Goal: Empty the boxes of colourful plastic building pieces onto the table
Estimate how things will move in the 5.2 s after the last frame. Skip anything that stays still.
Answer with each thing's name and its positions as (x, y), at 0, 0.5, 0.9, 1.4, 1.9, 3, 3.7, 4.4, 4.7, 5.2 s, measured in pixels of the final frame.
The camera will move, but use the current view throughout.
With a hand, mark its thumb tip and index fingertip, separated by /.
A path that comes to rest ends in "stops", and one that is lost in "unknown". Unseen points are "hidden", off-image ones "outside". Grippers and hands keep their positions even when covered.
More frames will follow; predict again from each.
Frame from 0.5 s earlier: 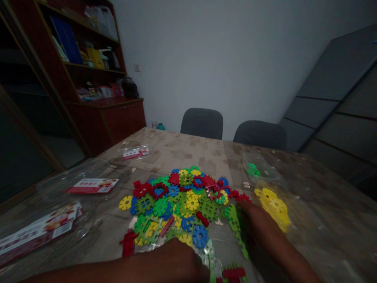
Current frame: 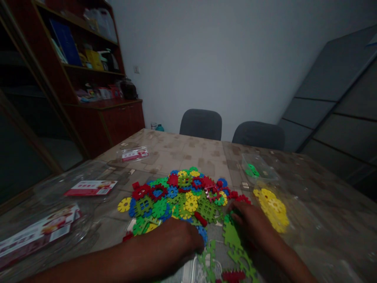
green plastic gear: (227, 221) (229, 222) (228, 221) (226, 225) (213, 227) hidden (252, 172) stops
green plastic gear: hidden hidden (192, 238) (193, 222) (201, 227) hidden hidden hidden hidden hidden
light green square panel: (232, 237) (231, 253) stops
left hand: (190, 255)/(191, 259) (187, 245)/(196, 248) (186, 242)/(195, 246) (192, 225)/(203, 224) (197, 233)/(200, 222) (188, 210)/(191, 212) (189, 204)/(196, 202) (194, 207)/(197, 209) (196, 218)/(206, 214) (194, 215)/(198, 219)
right hand: (236, 217)/(231, 217) (236, 227)/(230, 218) (236, 226)/(228, 217) (227, 227)/(224, 218) (206, 231)/(207, 226) (235, 180)/(231, 181) (221, 194)/(217, 186) (227, 187)/(223, 182) (226, 194)/(225, 183) (213, 204)/(204, 199)

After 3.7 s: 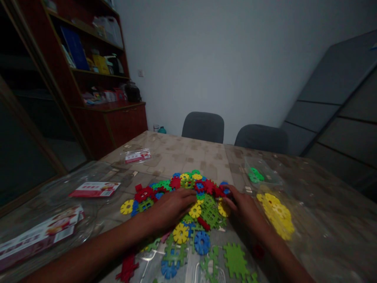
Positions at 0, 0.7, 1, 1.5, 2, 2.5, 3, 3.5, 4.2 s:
green plastic gear: hidden hidden hidden (206, 214) (207, 212) (202, 210) (203, 211) (208, 210) (239, 175)
left hand: (191, 207)/(198, 206) (196, 211)/(200, 213) (199, 222)/(208, 218) (196, 220)/(201, 224) unknown
right hand: (224, 198)/(220, 190) (230, 191)/(226, 186) (229, 198)/(228, 186) (216, 208)/(206, 203) (213, 219)/(205, 205) (218, 215)/(215, 211) (208, 220)/(202, 207) (208, 213)/(210, 208) (239, 177)/(238, 176)

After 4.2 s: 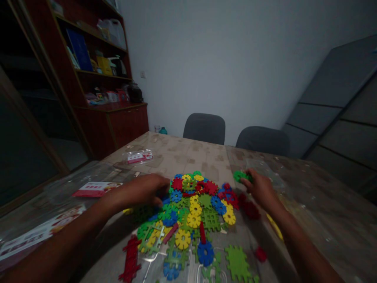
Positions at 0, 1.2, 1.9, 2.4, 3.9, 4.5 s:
green plastic gear: (242, 177) (258, 183) stops
left hand: (161, 204)/(165, 197) (167, 214)/(174, 208) (172, 209)/(176, 205) (168, 216)/(179, 212) (163, 211)/(171, 214) (158, 225)/(172, 219)
right hand: (241, 179)/(240, 178) (212, 214)/(205, 215) (214, 216)/(208, 218) (199, 223)/(196, 221) (204, 212)/(200, 212) (197, 238)/(189, 224)

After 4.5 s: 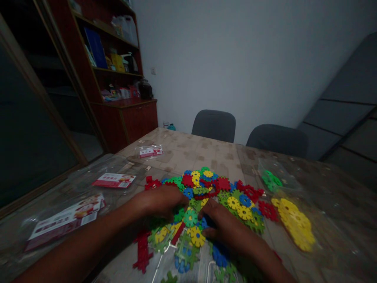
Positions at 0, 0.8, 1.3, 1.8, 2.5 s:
left hand: (169, 219)/(183, 213) (174, 204)/(181, 206) (168, 214)/(182, 209) (175, 209)/(186, 204) (184, 198)/(195, 193)
right hand: (208, 235)/(199, 220) (206, 214)/(202, 212) (208, 220)/(199, 216) unknown

